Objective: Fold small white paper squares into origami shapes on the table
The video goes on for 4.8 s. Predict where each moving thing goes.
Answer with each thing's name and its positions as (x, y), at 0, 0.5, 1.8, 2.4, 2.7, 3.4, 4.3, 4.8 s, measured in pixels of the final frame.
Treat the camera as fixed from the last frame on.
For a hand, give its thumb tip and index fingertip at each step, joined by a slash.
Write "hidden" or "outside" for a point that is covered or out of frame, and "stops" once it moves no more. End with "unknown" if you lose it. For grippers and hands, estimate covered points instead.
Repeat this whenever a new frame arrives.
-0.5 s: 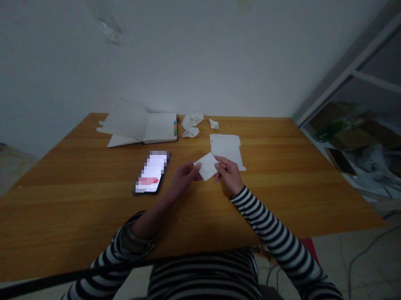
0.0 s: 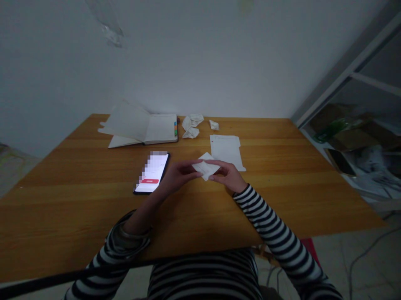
left hand: (203, 175)/(203, 161) (203, 176)/(205, 168) (201, 169)/(203, 164) (202, 170)/(201, 167) (199, 166)/(197, 163) (201, 166)/(201, 161) (198, 162)/(204, 161) (200, 166)/(199, 171)
right hand: (208, 180)/(205, 162) (212, 185)/(204, 170) (215, 167)/(211, 167) (214, 170)/(212, 165) (215, 166)/(213, 167) (213, 164)/(211, 159) (212, 164)/(210, 168) (213, 166)/(206, 172)

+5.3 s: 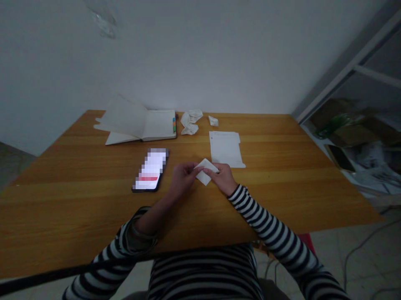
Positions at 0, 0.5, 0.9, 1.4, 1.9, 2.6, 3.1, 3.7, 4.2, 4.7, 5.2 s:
small folded white paper square: (205, 171) (207, 166) (209, 166) (205, 166) (207, 164) (207, 163) (207, 159) (210, 157) (209, 159) (202, 167) (200, 169)
right hand: (204, 169)/(203, 173) (209, 166)/(209, 154) (206, 174)/(209, 151) (214, 166)/(207, 162) (215, 164)/(210, 164) (214, 166)/(211, 165) (214, 162)/(218, 169) (216, 159)/(223, 157) (213, 160)/(213, 156) (206, 168)/(204, 161) (203, 173)/(203, 163)

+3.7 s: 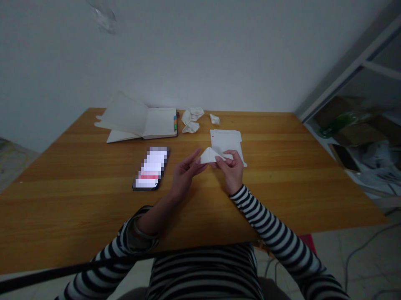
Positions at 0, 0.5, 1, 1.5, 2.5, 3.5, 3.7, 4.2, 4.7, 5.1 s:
small folded white paper square: (211, 156) (210, 158) (202, 166) (201, 168) (201, 167) (204, 165) (205, 168) (206, 175) (194, 164) (191, 170)
left hand: (202, 160)/(199, 148) (203, 162)/(205, 154) (202, 163)/(200, 165) (201, 161)/(200, 165) (203, 167)/(208, 157) (209, 170)/(206, 168) (208, 171)/(205, 170) (205, 169)/(202, 174) (177, 150)/(184, 161) (177, 150)/(183, 160)
right hand: (217, 157)/(224, 156) (214, 159)/(214, 155) (207, 167)/(205, 159) (203, 171)/(204, 161) (210, 168)/(202, 159) (206, 168)/(209, 159) (204, 168)/(205, 168) (204, 171)/(201, 171) (209, 163)/(205, 165) (192, 179)/(199, 171)

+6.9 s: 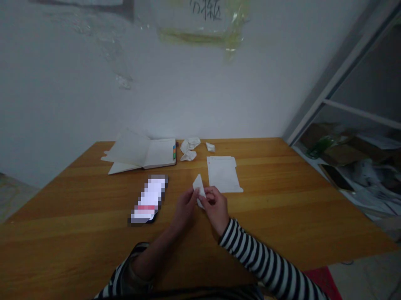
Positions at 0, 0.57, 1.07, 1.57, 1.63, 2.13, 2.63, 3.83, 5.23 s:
small folded white paper square: (199, 189) (199, 192) (202, 196) (205, 193) (206, 192) (209, 190) (216, 184) (211, 193) (209, 196)
large white origami assembly: (190, 144) (190, 144) (190, 144) (190, 144) (190, 144) (190, 142) (178, 126) (196, 192) (197, 192)
left hand: (199, 188)/(200, 194) (196, 187)/(201, 192) (202, 192)/(205, 189) (204, 198)/(204, 186) (201, 195)/(201, 183) (195, 131)/(190, 129) (180, 120)/(177, 120) (196, 189)/(189, 178) (199, 192)/(187, 183)
right hand: (198, 197)/(200, 194) (203, 197)/(201, 193) (203, 196)/(205, 201) (198, 198)/(198, 201) (200, 197)/(201, 200) (210, 192)/(211, 194) (217, 186)/(218, 189) (210, 199)/(213, 204) (209, 203)/(210, 207)

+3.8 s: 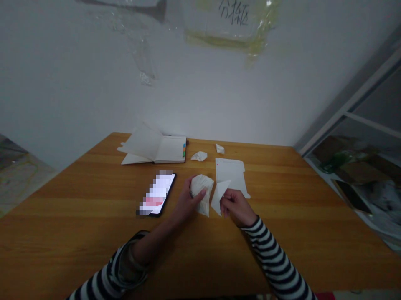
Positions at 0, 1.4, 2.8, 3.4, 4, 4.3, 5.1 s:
small folded white paper square: (219, 195) (217, 198) (212, 204) (212, 207) (211, 210) (212, 209) (213, 215)
large white origami assembly: (202, 192) (204, 192) (209, 196) (211, 199) (210, 201) (210, 201) (213, 207)
left hand: (204, 189)/(198, 177) (208, 192)/(196, 181) (206, 192)/(204, 179) (209, 195)/(209, 182) (211, 196)/(209, 183) (211, 194)/(211, 184) (210, 210)/(216, 188)
right hand: (218, 201)/(221, 206) (216, 204)/(217, 209) (213, 193)/(209, 184) (212, 194)/(209, 182) (210, 194)/(207, 184) (211, 194)/(208, 184) (215, 209)/(206, 194)

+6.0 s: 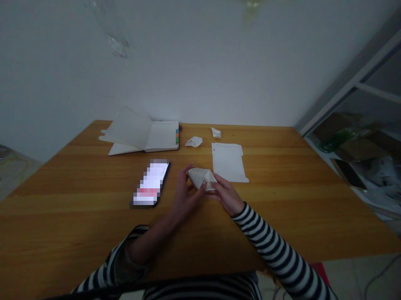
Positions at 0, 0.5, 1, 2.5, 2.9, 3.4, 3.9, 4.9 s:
small folded white paper square: (209, 181) (204, 171) hidden hidden hidden hidden hidden hidden
large white origami assembly: (202, 179) (198, 166) (196, 122) (200, 129) stops
white notebook paper sheet: (229, 162) (229, 162) (229, 162) (229, 161) (228, 160) (229, 160) (218, 169) (202, 180)
left hand: (206, 184)/(193, 167) (192, 165)/(182, 151) (205, 116)/(200, 112) (200, 180)/(202, 176) (200, 180)/(202, 177) (200, 181)/(203, 179) (203, 179)/(203, 175) unknown
right hand: (211, 184)/(206, 172) (220, 173)/(212, 166) (222, 176)/(220, 168) (220, 179)/(219, 170) (227, 179)/(218, 169) (223, 175)/(220, 178) (213, 187)/(210, 185) (199, 209)/(189, 207)

